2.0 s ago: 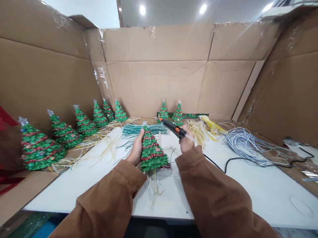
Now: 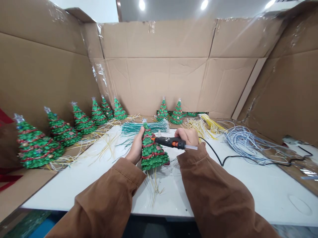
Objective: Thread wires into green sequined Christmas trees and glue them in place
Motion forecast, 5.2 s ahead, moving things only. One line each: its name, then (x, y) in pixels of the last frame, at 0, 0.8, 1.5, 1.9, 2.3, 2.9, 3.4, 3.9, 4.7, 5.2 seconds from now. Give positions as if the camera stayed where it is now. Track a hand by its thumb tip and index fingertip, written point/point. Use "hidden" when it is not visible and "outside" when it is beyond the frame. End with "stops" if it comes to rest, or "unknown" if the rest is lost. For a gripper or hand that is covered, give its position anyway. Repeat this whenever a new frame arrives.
black hot glue gun: (171, 142) (172, 142) (172, 142) (172, 141) (173, 142) (175, 135) (182, 148) stops
right hand: (178, 130)/(175, 140) (179, 130)/(176, 140) (179, 130)/(177, 140) (179, 129)/(177, 139) (179, 129)/(175, 140) (179, 132)/(181, 136) (162, 137)/(157, 134) (158, 143)/(152, 140) (158, 144)/(153, 143) (155, 144)/(160, 146)

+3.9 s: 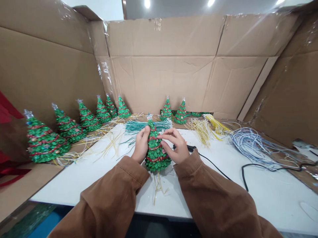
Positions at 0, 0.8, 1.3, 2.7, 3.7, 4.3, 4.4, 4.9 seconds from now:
right hand: (162, 142)/(156, 139) (163, 143)/(158, 142) (160, 143)/(164, 145) (165, 139)/(160, 138) (162, 144)/(157, 144) (162, 145)/(155, 145) (162, 146)/(155, 145) (162, 143)/(158, 145)

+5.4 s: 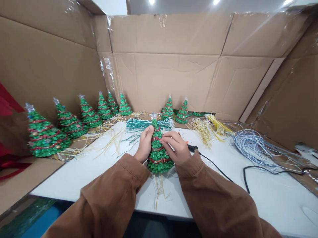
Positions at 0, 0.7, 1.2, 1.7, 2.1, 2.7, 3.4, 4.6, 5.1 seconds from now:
green sequined Christmas tree: (158, 150) (159, 149) (156, 145) (145, 141) (150, 147) (155, 147) (155, 150) stops
long white stick tool: hidden hidden (164, 137) (164, 137) (170, 138) (186, 139) (182, 134) (183, 138) (183, 137)
left hand: (153, 125)/(155, 135) (153, 125)/(157, 134) (149, 124)/(154, 130) (138, 117)/(147, 123) (148, 122)/(154, 130) (152, 125)/(155, 134) (157, 129)/(158, 137) stops
right hand: (164, 142)/(159, 143) (166, 139)/(163, 142) (178, 128)/(179, 130) (167, 135)/(167, 138) (158, 136)/(161, 137) (167, 142)/(162, 144) (164, 142)/(162, 147) stops

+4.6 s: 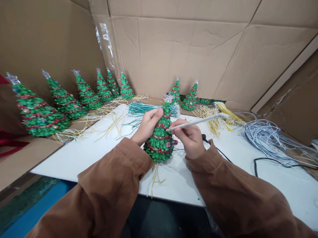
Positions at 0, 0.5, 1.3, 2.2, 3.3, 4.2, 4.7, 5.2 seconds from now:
long white stick tool: (196, 122) (196, 121) (196, 118) (197, 119) (196, 117) (196, 116) (193, 115) (198, 123)
right hand: (174, 128)/(169, 132) (176, 127)/(171, 132) (177, 125)/(172, 131) (177, 126)/(173, 132) (178, 124)/(173, 127) (179, 123)/(174, 127) (178, 123)/(173, 127) (177, 129)/(171, 133)

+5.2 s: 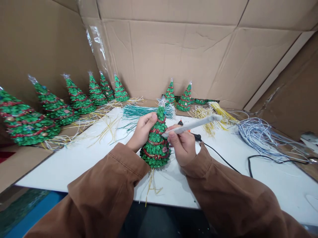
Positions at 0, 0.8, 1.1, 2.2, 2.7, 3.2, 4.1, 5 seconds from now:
long white stick tool: (191, 126) (183, 120) (189, 118) (192, 124) (192, 125) (192, 126) (186, 123) (190, 126)
right hand: (170, 133)/(165, 137) (172, 125)/(168, 132) (175, 125)/(170, 132) (176, 129)/(170, 132) (177, 128)/(171, 131) (174, 130)/(168, 133) (176, 126)/(172, 133) (176, 129)/(170, 133)

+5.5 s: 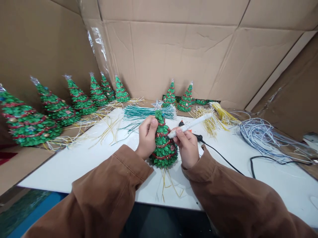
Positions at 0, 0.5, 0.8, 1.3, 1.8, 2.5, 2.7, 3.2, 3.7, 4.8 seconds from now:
green sequined Christmas tree: (162, 141) (163, 141) (161, 139) (162, 136) (162, 136) (162, 136) (162, 136) (162, 136) (162, 136) (159, 135)
long white stick tool: (189, 125) (187, 123) (181, 125) (195, 123) (200, 127) (191, 128) (189, 128) (189, 128) (187, 129) (175, 131)
left hand: (156, 119)/(157, 129) (157, 120)/(158, 128) (153, 117)/(157, 125) (160, 121)/(157, 110) (165, 131)/(164, 131) (154, 113)/(153, 121) (152, 116)/(152, 122) (151, 114)/(151, 121) (153, 115)/(154, 121) (152, 115)/(154, 123)
right hand: (177, 128)/(172, 134) (175, 128)/(171, 134) (175, 129)/(171, 137) (184, 125)/(177, 132) (188, 127)/(179, 131) (177, 130)/(171, 134) (176, 131)/(170, 136) (177, 130)/(171, 135) (174, 132)/(169, 137) (164, 141)/(165, 144)

